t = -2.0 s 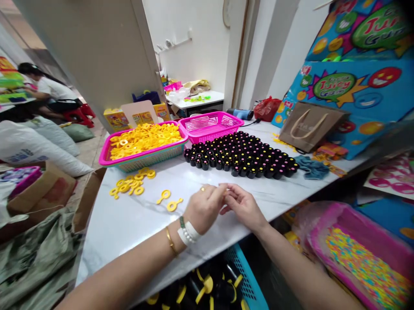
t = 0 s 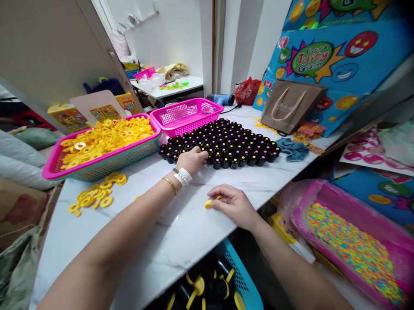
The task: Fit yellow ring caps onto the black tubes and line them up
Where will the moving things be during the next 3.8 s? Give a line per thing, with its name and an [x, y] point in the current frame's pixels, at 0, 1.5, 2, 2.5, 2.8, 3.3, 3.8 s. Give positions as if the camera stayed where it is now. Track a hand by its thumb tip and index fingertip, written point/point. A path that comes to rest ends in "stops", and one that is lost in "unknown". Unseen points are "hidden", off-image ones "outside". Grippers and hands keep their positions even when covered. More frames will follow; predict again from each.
yellow ring cap: [210, 203] [205, 195] [192, 205] [193, 214] [193, 214] [191, 217] [188, 218]
black tube: hidden [191, 196] [189, 207] [190, 217] [191, 217] [194, 216] [190, 217]
left hand: [206, 158]/[206, 159] [183, 200]/[184, 191] [190, 219]/[185, 207] [197, 221]/[199, 206] [197, 222]/[197, 213] [198, 223]/[195, 214] [198, 223]/[195, 216]
right hand: [210, 202]/[208, 196] [203, 200]/[203, 191] [190, 213]/[189, 202] [195, 220]/[191, 208] [195, 221]/[190, 212] [193, 222]/[187, 213] [189, 226]/[189, 218]

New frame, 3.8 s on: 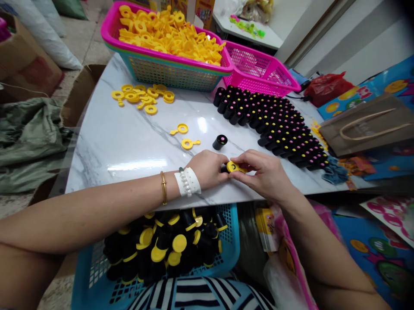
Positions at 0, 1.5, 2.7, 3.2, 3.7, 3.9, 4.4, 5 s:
black tube: [220, 142] [220, 142] hidden [221, 148] [224, 157] [225, 162] [226, 163] [226, 166]
left hand: [232, 176]/[227, 170] [229, 179]/[225, 171] [223, 151]/[227, 151] [227, 156]/[225, 150] [223, 165]/[230, 157] [225, 170]/[229, 161] [228, 172]/[228, 162] [227, 176]/[230, 167]
right hand: [231, 174]/[231, 168] [232, 176]/[232, 166] [193, 116]/[189, 117] [222, 130]/[223, 138] [274, 160]/[270, 159] [308, 188]/[302, 189] [251, 204]/[255, 210] [246, 170]/[246, 171]

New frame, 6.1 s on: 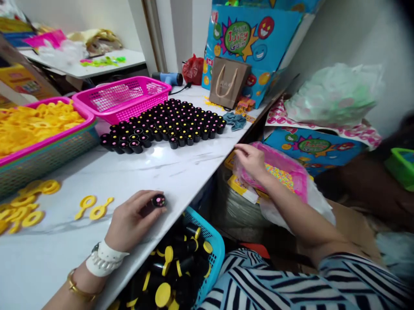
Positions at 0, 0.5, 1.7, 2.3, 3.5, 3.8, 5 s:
black tube: [158, 201] [220, 188] [270, 176] [236, 179] [146, 208] [149, 208] [144, 211]
yellow ring cap: [98, 212] [98, 212] [98, 212] [98, 212] [140, 184] [149, 188] [146, 207]
left hand: [164, 205]/[163, 193] [225, 196]/[225, 184] [237, 194]/[236, 191] [243, 188]/[241, 172] [156, 216]/[149, 205] [156, 218]/[151, 205] [151, 212]/[153, 208]
right hand: [238, 152]/[233, 149] [266, 174]/[265, 173] [270, 172]/[268, 173] [239, 179]/[241, 175] [144, 191]/[137, 182] [147, 194]/[146, 188] [156, 217]/[141, 204]

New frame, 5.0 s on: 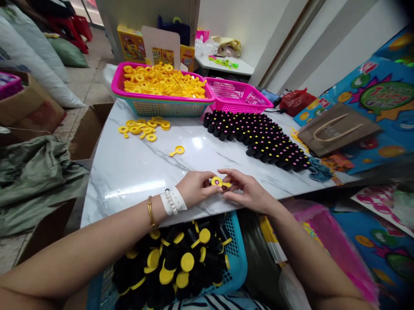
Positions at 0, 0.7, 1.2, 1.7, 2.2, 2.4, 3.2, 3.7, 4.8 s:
yellow ring cap: [179, 150] [179, 150] [180, 150] [220, 173] [240, 183] [248, 187] [245, 163] [244, 165] [238, 208]
black tube: hidden hidden hidden hidden hidden [242, 154] [236, 165] [240, 169] [230, 211]
left hand: [222, 189]/[218, 186] [220, 196]/[218, 193] [179, 152]/[173, 150] [217, 171]/[218, 174] [257, 154]/[249, 146] [249, 157]/[247, 152] [246, 169]/[242, 168] [251, 163]/[249, 163] [218, 177]/[221, 165]
right hand: [224, 195]/[219, 177] [218, 194]/[215, 179] [226, 242]/[219, 227] [226, 177]/[221, 170] [244, 194]/[241, 196] [257, 190]/[252, 191] [250, 153]/[253, 160] [252, 155]/[253, 161] [238, 217]/[239, 211]

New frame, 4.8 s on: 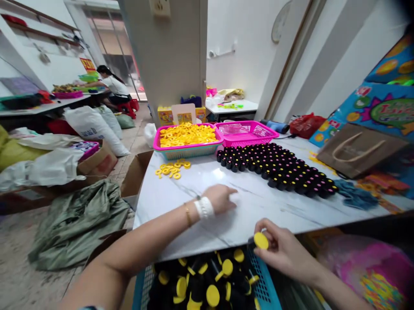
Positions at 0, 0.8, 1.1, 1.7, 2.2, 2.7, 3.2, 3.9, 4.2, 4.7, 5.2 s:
yellow ring cap: [261, 240] [263, 265] stops
black tube: [254, 244] [256, 269] stops
yellow ring cap: hidden [260, 200] [263, 206] [271, 211] [254, 214] [257, 217] [248, 207] stops
black tube: hidden hidden hidden [259, 175] [242, 201] [243, 201] [243, 205] [241, 206] [241, 205] [248, 208] [245, 207]
left hand: [235, 206]/[238, 194] [250, 202]/[256, 206] [270, 178]/[267, 169] [260, 179]/[260, 175] [242, 207]/[243, 198] [245, 209]/[244, 201] [248, 212]/[246, 206] [247, 211]/[245, 209] [248, 211]/[245, 209] [252, 210]/[254, 207] [246, 212]/[253, 213]
right hand: [260, 249]/[260, 241] [259, 201]/[252, 196] [263, 212]/[258, 202] [272, 214]/[271, 207] [256, 213]/[253, 209] [260, 238]/[256, 216] [247, 201]/[244, 198] [246, 198]/[250, 202] stops

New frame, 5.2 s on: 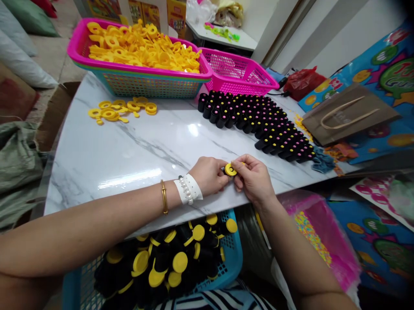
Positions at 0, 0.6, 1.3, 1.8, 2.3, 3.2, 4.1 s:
yellow ring cap: [250, 160] [250, 160] [250, 160] [250, 160] [245, 177] [252, 171] [251, 172]
left hand: [226, 178]/[233, 179] [235, 178]/[234, 167] [230, 181]/[224, 179] [225, 178]/[225, 174] [144, 111]/[138, 107] [252, 128]/[251, 123] [251, 127]/[248, 119]
right hand: [232, 162]/[236, 166] [235, 160]/[235, 167] [225, 179]/[225, 163] [246, 184]/[241, 171] [241, 178]/[239, 178] [251, 174]/[253, 175] [251, 174]/[252, 174]

